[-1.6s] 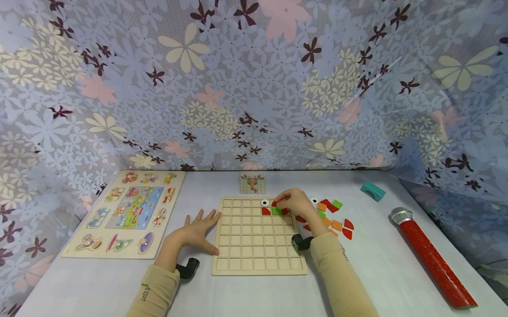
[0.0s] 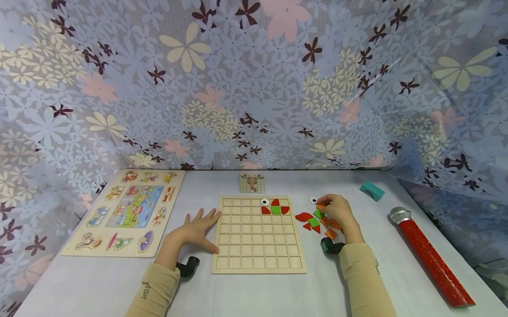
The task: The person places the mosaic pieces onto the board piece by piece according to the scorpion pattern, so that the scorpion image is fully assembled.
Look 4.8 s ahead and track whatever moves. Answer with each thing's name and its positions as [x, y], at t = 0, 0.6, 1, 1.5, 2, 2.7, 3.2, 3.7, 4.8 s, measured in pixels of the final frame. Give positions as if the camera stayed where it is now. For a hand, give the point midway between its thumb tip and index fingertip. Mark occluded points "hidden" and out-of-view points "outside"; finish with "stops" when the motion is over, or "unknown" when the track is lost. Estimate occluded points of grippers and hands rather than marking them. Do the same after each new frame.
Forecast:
orange square mosaic piece: [321, 208] [321, 208] [321, 207] [305, 196] [286, 196] [265, 199] [258, 206] [257, 210] [257, 211]
right hand: [324, 206] [325, 209] [324, 208] [310, 193] [291, 193] [271, 197] [264, 203] [263, 206] [278, 199]

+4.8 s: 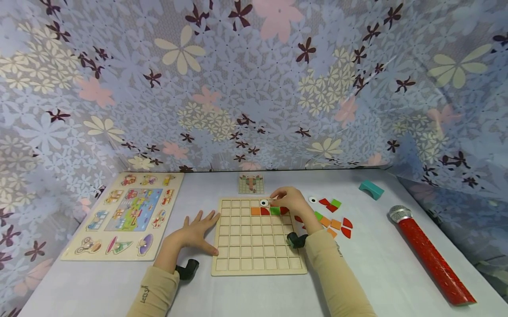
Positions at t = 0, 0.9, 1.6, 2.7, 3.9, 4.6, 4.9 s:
red quarter-circle mosaic piece: [324, 203] hidden [324, 201] [298, 195] [246, 210] stops
right hand: [277, 200] [308, 196] [328, 201] [300, 196] [253, 206] stops

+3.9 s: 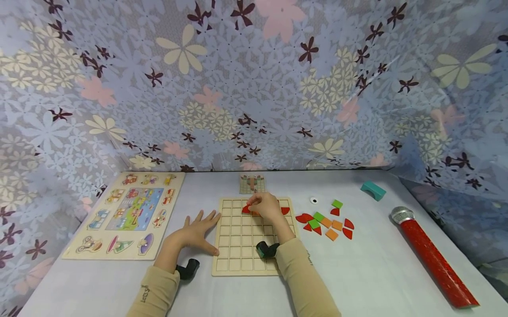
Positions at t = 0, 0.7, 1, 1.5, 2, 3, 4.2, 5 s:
green square mosaic piece: [337, 204] [337, 204] [337, 204] [337, 204] [337, 204] [337, 205] [280, 185] [252, 196]
right hand: [254, 206] [253, 209] [255, 206] [277, 198] [303, 195] [337, 203] [283, 183] [258, 192]

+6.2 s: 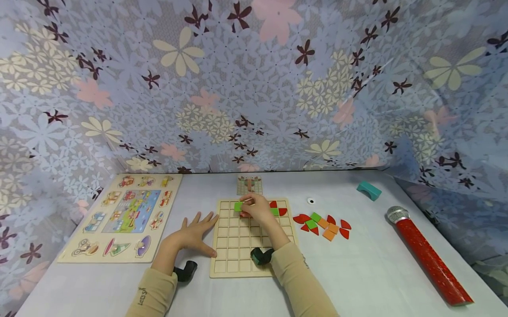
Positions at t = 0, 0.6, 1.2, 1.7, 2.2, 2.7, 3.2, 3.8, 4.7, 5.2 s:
right hand: [246, 203] [242, 209] [241, 212] [241, 213] [246, 206] [270, 197] [292, 198] [310, 207] [309, 216] [307, 210]

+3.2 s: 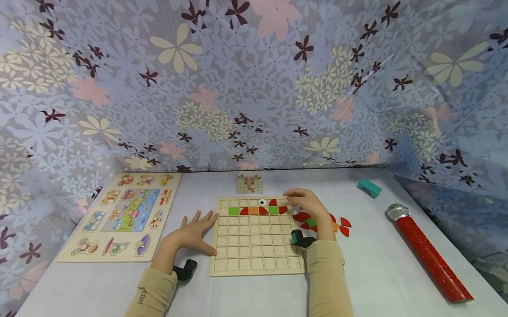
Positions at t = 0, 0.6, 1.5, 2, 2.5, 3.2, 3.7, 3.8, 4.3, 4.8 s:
red quarter-circle mosaic piece: [304, 216] [304, 216] [305, 214] [303, 208] [291, 198] [244, 197] [234, 200] stops
right hand: [292, 196] [310, 205] [308, 214] [307, 209] [294, 197] [251, 196] [240, 198] stops

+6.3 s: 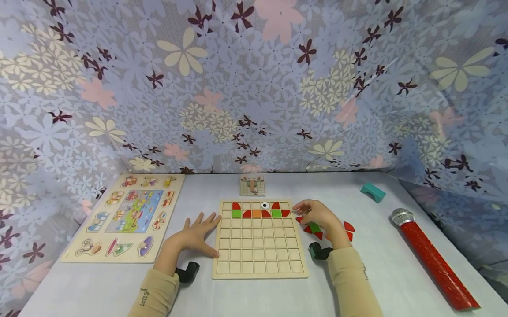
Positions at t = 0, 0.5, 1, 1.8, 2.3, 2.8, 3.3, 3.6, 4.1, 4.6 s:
red quarter-circle mosaic piece: [300, 219] [302, 216] [292, 208] [254, 203] [231, 208] [226, 212] stops
right hand: [302, 215] [305, 217] [296, 205] [260, 200] [240, 206] [234, 210] [236, 211] [239, 205] [262, 200] [282, 198]

